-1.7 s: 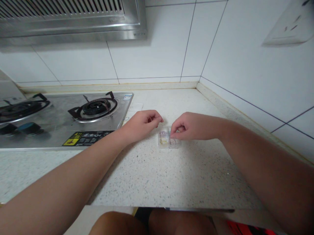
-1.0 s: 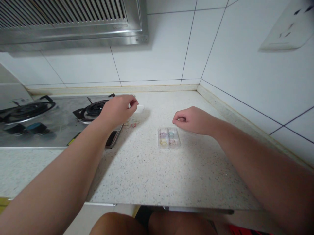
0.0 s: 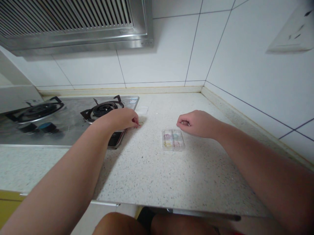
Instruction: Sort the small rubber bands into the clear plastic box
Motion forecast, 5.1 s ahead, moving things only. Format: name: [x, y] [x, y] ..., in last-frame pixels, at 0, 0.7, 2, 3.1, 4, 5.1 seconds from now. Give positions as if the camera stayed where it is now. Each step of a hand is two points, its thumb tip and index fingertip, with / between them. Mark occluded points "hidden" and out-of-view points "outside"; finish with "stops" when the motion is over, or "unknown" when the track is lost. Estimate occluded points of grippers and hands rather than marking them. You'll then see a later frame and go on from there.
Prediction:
small white rubber band: [139, 125] [140, 126] [144, 125] [139, 120] [140, 115] [168, 123]
left hand: [137, 126]/[137, 126] [141, 124]/[140, 125] [145, 123]/[145, 124] [138, 121]/[139, 121] [140, 118]/[140, 117] [166, 124]/[165, 126]
right hand: [180, 124]/[181, 127] [180, 125]/[181, 128] [179, 126]/[182, 129] [179, 126]/[182, 129] [180, 125]/[181, 128] [170, 125]/[170, 125]

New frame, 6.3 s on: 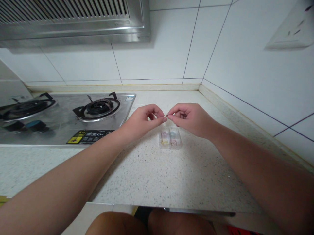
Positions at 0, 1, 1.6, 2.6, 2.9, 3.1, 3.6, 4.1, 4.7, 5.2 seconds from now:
left hand: [167, 119]/[163, 119] [171, 118]/[167, 121] [172, 120]/[168, 122] [174, 125]/[166, 123] [174, 124]/[166, 124] [171, 120]/[164, 121] [170, 119]/[163, 119] [169, 118]/[166, 121] [167, 120]/[167, 122] [166, 120]/[166, 122]

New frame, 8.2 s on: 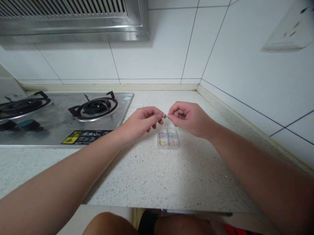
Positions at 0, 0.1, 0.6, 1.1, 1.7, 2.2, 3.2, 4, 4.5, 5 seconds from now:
small white rubber band: [165, 116] [165, 116] [165, 118] [166, 119] [171, 117] [172, 121] [165, 119] [165, 116] stops
left hand: [162, 116]/[163, 120] [162, 117]/[164, 120] [163, 119]/[164, 120] [166, 122]/[163, 122] [161, 123]/[161, 124] [161, 123]/[161, 126] [162, 123]/[163, 126] [164, 120]/[166, 119] [168, 120]/[163, 120] [166, 117]/[162, 118]

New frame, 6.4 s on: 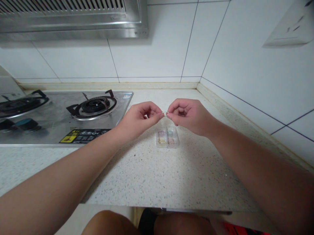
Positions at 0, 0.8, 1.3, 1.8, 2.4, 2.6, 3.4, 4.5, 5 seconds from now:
small white rubber band: [165, 114] [165, 115] [164, 114] [165, 116] [163, 119] stops
left hand: [165, 115]/[161, 117] [164, 116]/[161, 117] [164, 115]/[162, 117] [164, 116]/[161, 117] [159, 121]/[159, 122] stops
right hand: [166, 116]/[169, 116] [165, 117]/[169, 117] [166, 116]/[168, 117] [165, 118]/[170, 117] [166, 123]/[168, 121] stops

